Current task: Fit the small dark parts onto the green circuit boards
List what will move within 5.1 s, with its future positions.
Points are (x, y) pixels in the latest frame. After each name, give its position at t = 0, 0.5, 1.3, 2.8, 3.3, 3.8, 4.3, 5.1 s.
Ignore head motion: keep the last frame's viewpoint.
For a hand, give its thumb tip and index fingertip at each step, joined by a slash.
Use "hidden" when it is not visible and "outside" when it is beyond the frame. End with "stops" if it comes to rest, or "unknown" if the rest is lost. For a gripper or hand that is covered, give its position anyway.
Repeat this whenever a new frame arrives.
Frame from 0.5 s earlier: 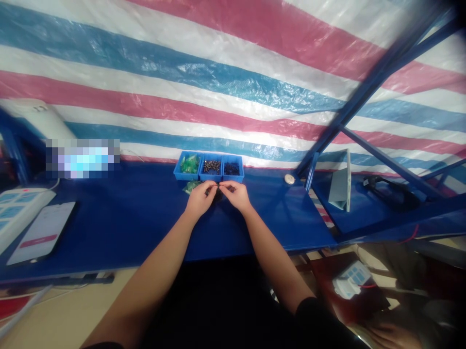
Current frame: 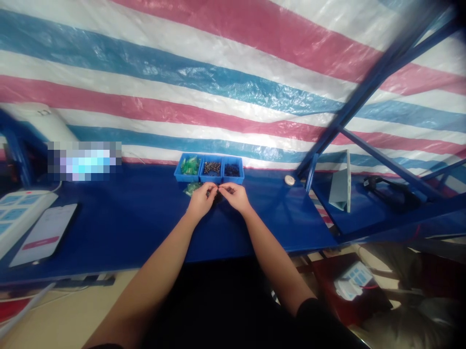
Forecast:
right hand: (221, 189)/(219, 187) (222, 188)/(221, 186) (222, 189)/(220, 185) (237, 181)/(235, 179) (232, 183)/(229, 179) (225, 189)/(222, 188) (222, 187)/(220, 186) (220, 190)/(219, 186)

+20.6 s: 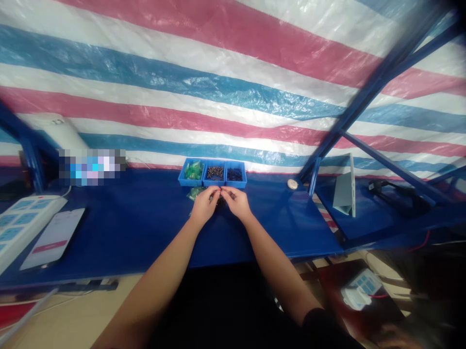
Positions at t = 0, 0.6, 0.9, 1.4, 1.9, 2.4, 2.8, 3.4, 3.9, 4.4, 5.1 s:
left hand: (219, 193)/(221, 191) (219, 193)/(221, 196) (218, 192)/(219, 197) (204, 186)/(207, 189) (209, 188)/(212, 191) (222, 196)/(223, 194) (220, 194)/(223, 194) (210, 190)/(211, 188) (201, 189)/(203, 186) (206, 191)/(208, 189) (218, 192)/(216, 191)
right hand: (223, 192)/(221, 188) (223, 193)/(221, 188) (222, 193)/(221, 192) (222, 202)/(220, 200) (219, 205)/(218, 204) (226, 190)/(226, 192) (222, 193)/(222, 189) (218, 190)/(219, 180) (216, 200)/(215, 193) (219, 195)/(217, 186) (227, 189)/(227, 186)

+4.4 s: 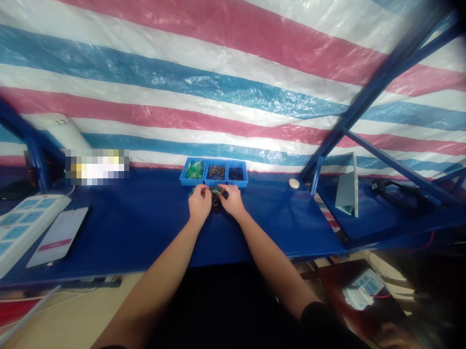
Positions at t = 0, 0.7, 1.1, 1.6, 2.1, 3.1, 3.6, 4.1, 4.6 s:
left hand: (207, 190)/(209, 188) (219, 191)/(217, 190) stops
right hand: (220, 194)/(218, 186) (228, 188)/(228, 186) stops

